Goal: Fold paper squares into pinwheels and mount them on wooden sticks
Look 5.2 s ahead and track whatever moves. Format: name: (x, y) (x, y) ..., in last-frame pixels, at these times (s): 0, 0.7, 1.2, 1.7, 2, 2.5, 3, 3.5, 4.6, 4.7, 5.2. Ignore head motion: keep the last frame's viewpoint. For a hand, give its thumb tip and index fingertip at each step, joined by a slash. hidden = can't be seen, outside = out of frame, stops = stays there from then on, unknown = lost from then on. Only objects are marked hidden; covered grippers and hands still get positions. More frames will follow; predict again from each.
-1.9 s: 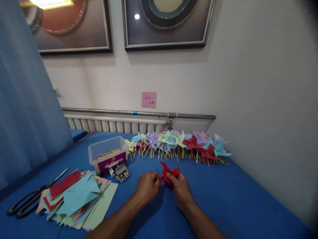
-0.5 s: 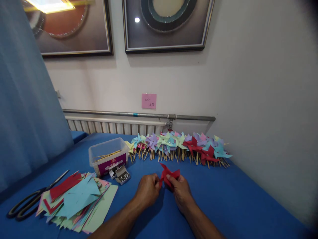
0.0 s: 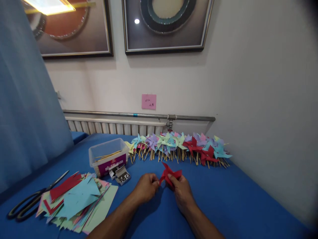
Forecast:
red paper pinwheel on a wooden stick: (169, 175) (168, 175) (171, 172) (170, 166) (167, 162) stops
left hand: (158, 182)/(159, 186) (158, 186)/(157, 188) (159, 185)/(158, 187) (155, 182)/(156, 185) (153, 179)/(154, 182) stops
right hand: (167, 172)/(169, 172) (167, 173)/(169, 173) (170, 171)/(172, 171) (172, 168)/(174, 171) (172, 169)/(173, 171) (179, 166)/(178, 165) (166, 171)/(164, 174) unknown

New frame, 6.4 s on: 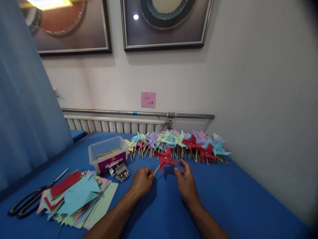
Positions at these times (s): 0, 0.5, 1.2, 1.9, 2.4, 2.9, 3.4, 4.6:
red paper pinwheel on a wooden stick: (165, 158) (166, 158) (166, 158) (168, 156) (171, 157) (173, 158) (174, 157) (171, 157)
left hand: (152, 175)/(153, 178) (152, 174)/(153, 177) (152, 173)/(153, 177) (163, 175)/(160, 181) (164, 176)/(161, 182) (163, 182)/(159, 182) (164, 180)/(161, 184) (159, 180)/(160, 183)
right hand: (175, 166)/(177, 160) (165, 172)/(163, 171) (165, 171)/(164, 170) (162, 173)/(159, 178) (161, 174)/(161, 179) (163, 172)/(164, 178) (162, 172)/(163, 179) (161, 174)/(162, 180)

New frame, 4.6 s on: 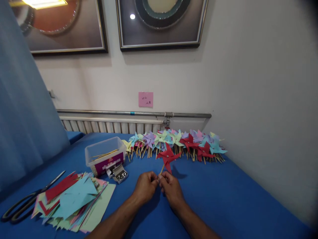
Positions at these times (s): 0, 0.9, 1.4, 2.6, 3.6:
red paper pinwheel on a wooden stick: (168, 157) (166, 156) (148, 145) (144, 140) (144, 139)
left hand: (157, 180)/(158, 183) (156, 180)/(157, 183) (145, 166)/(146, 168) (139, 155)/(139, 157) (144, 178)/(144, 181)
right hand: (159, 174)/(160, 180) (158, 176)/(157, 180) (155, 177)/(154, 180) (155, 178)/(153, 182) (156, 177)/(155, 183)

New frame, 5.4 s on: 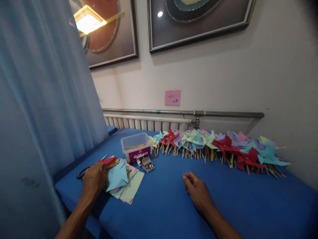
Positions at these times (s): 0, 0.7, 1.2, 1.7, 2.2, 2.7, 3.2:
red paper square: hidden (123, 157) (190, 168) (185, 173) (181, 171) (188, 168) (187, 171)
right hand: (182, 174)/(182, 180) (182, 174)/(181, 180) (205, 163)/(186, 164) (192, 165)/(187, 166) (194, 175)/(186, 162) (189, 168)/(186, 167) (190, 167)/(185, 168)

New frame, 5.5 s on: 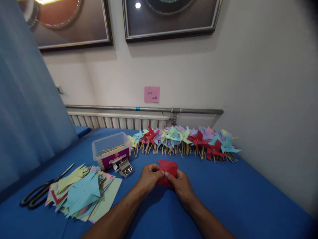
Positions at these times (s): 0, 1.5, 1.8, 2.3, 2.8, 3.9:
red paper square: (167, 173) (165, 173) (165, 173) (167, 177) (165, 179) (167, 184)

